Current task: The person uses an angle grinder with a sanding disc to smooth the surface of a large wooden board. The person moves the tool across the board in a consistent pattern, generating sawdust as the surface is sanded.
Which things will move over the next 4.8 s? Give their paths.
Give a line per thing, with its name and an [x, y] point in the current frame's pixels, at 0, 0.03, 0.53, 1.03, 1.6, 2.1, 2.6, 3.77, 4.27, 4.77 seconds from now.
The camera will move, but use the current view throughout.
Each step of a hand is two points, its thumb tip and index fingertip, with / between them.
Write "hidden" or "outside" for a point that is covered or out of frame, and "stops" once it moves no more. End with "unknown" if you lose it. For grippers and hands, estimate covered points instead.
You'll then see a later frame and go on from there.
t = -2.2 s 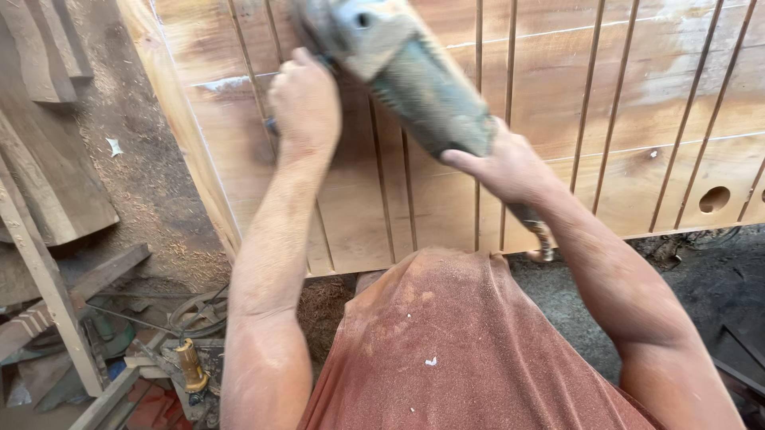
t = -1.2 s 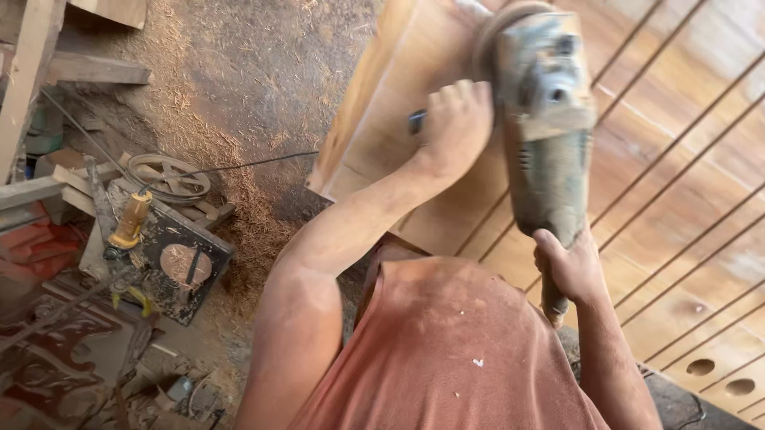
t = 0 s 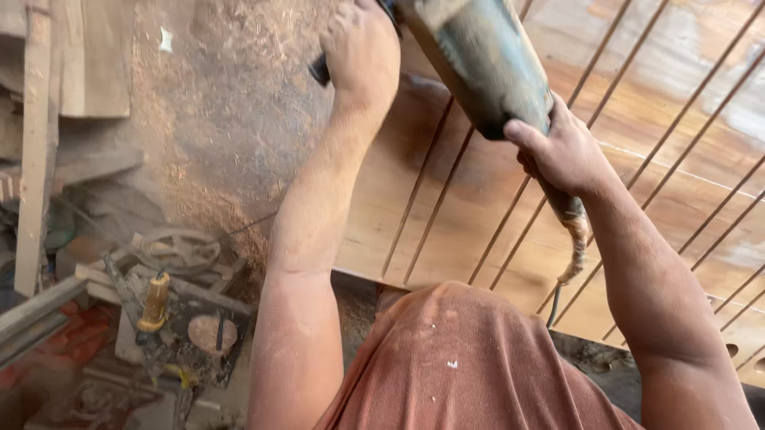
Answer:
dusty blue-grey angle grinder with sanding disc: [472, 42] [476, 36] [611, 58] [632, 100] [578, 39] [636, 48] [646, 52] outside [621, 55] [650, 39]
left hand: [371, 15]/[366, 18] [372, 4]/[367, 11] [519, 14]/[511, 18] [572, 29]/[570, 17] outside unknown
right hand: [516, 133]/[537, 99] [514, 122]/[537, 90] [615, 147]/[626, 135] [611, 177]/[606, 183] [586, 128]/[606, 116] [630, 122]/[640, 118] [627, 141]/[628, 145] [549, 55]/[577, 56] [612, 125]/[617, 130] [620, 124]/[620, 132]

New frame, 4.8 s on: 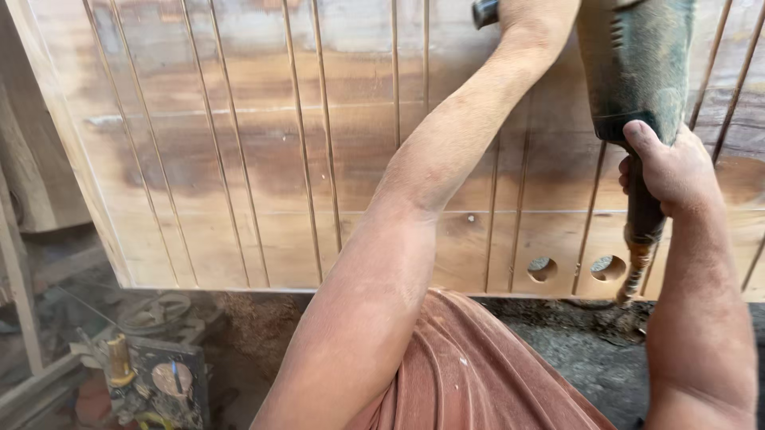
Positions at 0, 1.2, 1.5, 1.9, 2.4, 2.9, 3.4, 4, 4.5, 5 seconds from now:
dusty blue-grey angle grinder with sanding disc: [642, 36] outside outside outside [703, 11] outside outside [760, 59] outside [585, 32]
left hand: [552, 7]/[546, 4] outside outside outside outside outside outside outside outside [494, 24]/[473, 16]
right hand: [631, 127]/[634, 135] [460, 93]/[499, 19] [497, 77]/outside [657, 92]/[709, 23] [705, 119]/[716, 94] [563, 98]/[605, 39] [674, 119]/[734, 50] [741, 163]/[746, 144] [537, 90]/[570, 32] [626, 133]/[662, 92]

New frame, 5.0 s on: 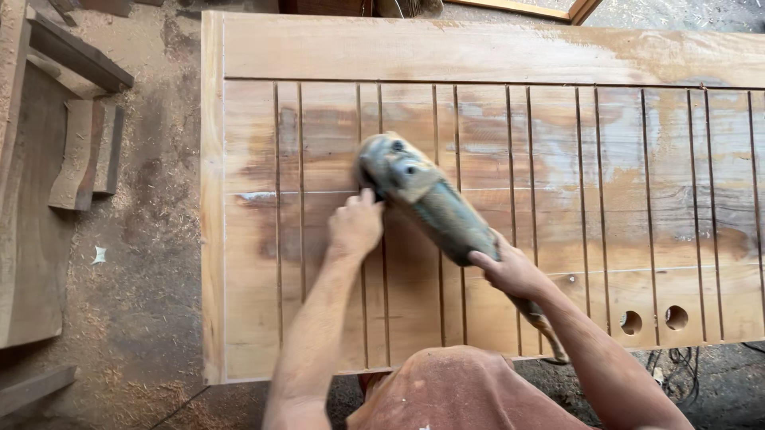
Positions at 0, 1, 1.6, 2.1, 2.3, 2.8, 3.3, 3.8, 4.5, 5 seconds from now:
dusty blue-grey angle grinder with sanding disc: [434, 203] [281, 223] [415, 208] [337, 236] [366, 233] [474, 208] [467, 217] [407, 233] [402, 225] [404, 219]
left hand: [381, 204]/[368, 200] [235, 245]/[222, 235] [362, 211]/[351, 203] [279, 245]/[276, 244] [303, 237]/[299, 235] [419, 203]/[413, 202] [412, 206]/[408, 205] [368, 237]/[364, 234] [365, 232]/[357, 231] [361, 224]/[354, 224]
right hand: [475, 257]/[492, 228] [314, 247]/[329, 233] [463, 249]/[473, 257] [374, 274]/[388, 258] [400, 270]/[417, 245] [504, 255]/[512, 261] [488, 282]/[494, 260] [463, 296]/[474, 262] [456, 284]/[471, 249] [461, 276]/[466, 243]

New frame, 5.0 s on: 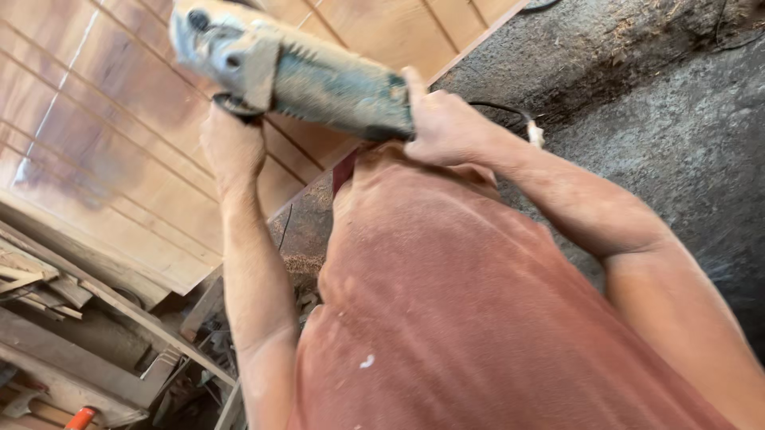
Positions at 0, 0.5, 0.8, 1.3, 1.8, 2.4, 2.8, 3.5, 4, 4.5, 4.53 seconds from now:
dusty blue-grey angle grinder with sanding disc: [305, 79] [343, 45] [310, 94] [203, 179] [315, 32] [229, 133] [194, 162] [307, 31] [203, 144] [243, 135] [230, 138]
left hand: [254, 112]/[247, 114] [267, 81]/[258, 76] [249, 125]/[234, 121] [167, 209]/[162, 209] [238, 87]/[237, 91] [190, 170]/[191, 173] [174, 203]/[176, 208] [241, 57]/[239, 60] [180, 193]/[185, 197] [213, 183]/[215, 184] [200, 186]/[203, 187]
right hand: [418, 144]/[414, 72] [429, 122]/[429, 58] [398, 157]/[394, 98] [267, 206]/[266, 150] [411, 68]/[422, 30] [301, 165]/[302, 115] [267, 178]/[244, 112] [394, 96]/[406, 69] [272, 160]/[264, 89] [317, 158]/[314, 96] [304, 159]/[299, 98]

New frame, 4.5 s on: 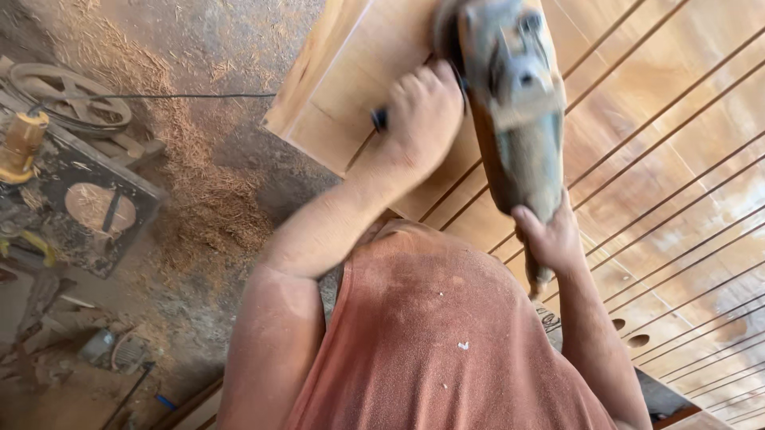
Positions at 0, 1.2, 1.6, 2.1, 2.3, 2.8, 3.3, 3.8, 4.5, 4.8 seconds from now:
dusty blue-grey angle grinder with sanding disc: [521, 134] [587, 166] [606, 224] [533, 183] [527, 163] [631, 235] [613, 222] [590, 205] [628, 251] [551, 184]
left hand: [436, 83]/[435, 86] [517, 100]/[509, 101] [579, 166]/[574, 160] [480, 142]/[467, 117] [475, 122]/[464, 94] [604, 205]/[585, 186] [585, 184]/[577, 154] [545, 170]/[521, 153] [612, 207]/[623, 183] [494, 129]/[491, 125]
right hand: [518, 210]/[550, 184] [566, 235]/[591, 220] [562, 280]/[561, 271] [518, 250]/[550, 228] [520, 234]/[556, 206] [605, 284]/[608, 273] [580, 281]/[593, 261] [575, 266]/[605, 245] [586, 295]/[582, 285] [535, 252]/[550, 224]

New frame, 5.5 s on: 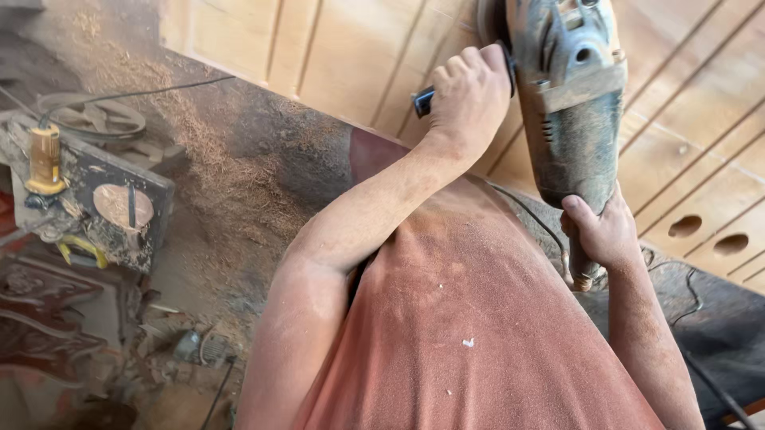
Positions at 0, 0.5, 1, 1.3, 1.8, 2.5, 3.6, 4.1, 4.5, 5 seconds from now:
dusty blue-grey angle grinder with sanding disc: [575, 119] [654, 167] [455, 70] [401, 51] [575, 143] [519, 120] [419, 33] [527, 7] [600, 109] outside
left hand: [484, 67]/[476, 62] [627, 89]/[623, 79] [363, 20]/[357, 19] [294, 9]/[283, 6] [509, 76]/[505, 70] [437, 62]/[427, 57] outside outside [580, 8]/outside outside
right hand: [567, 197]/[594, 176] [610, 234]/[598, 228] [461, 157]/[489, 127] [430, 137]/[470, 103] [553, 215]/[552, 213] [525, 189]/[555, 160] [432, 125]/[460, 107] [512, 104]/[523, 105] [550, 177]/[536, 179] [446, 85]/[477, 78]

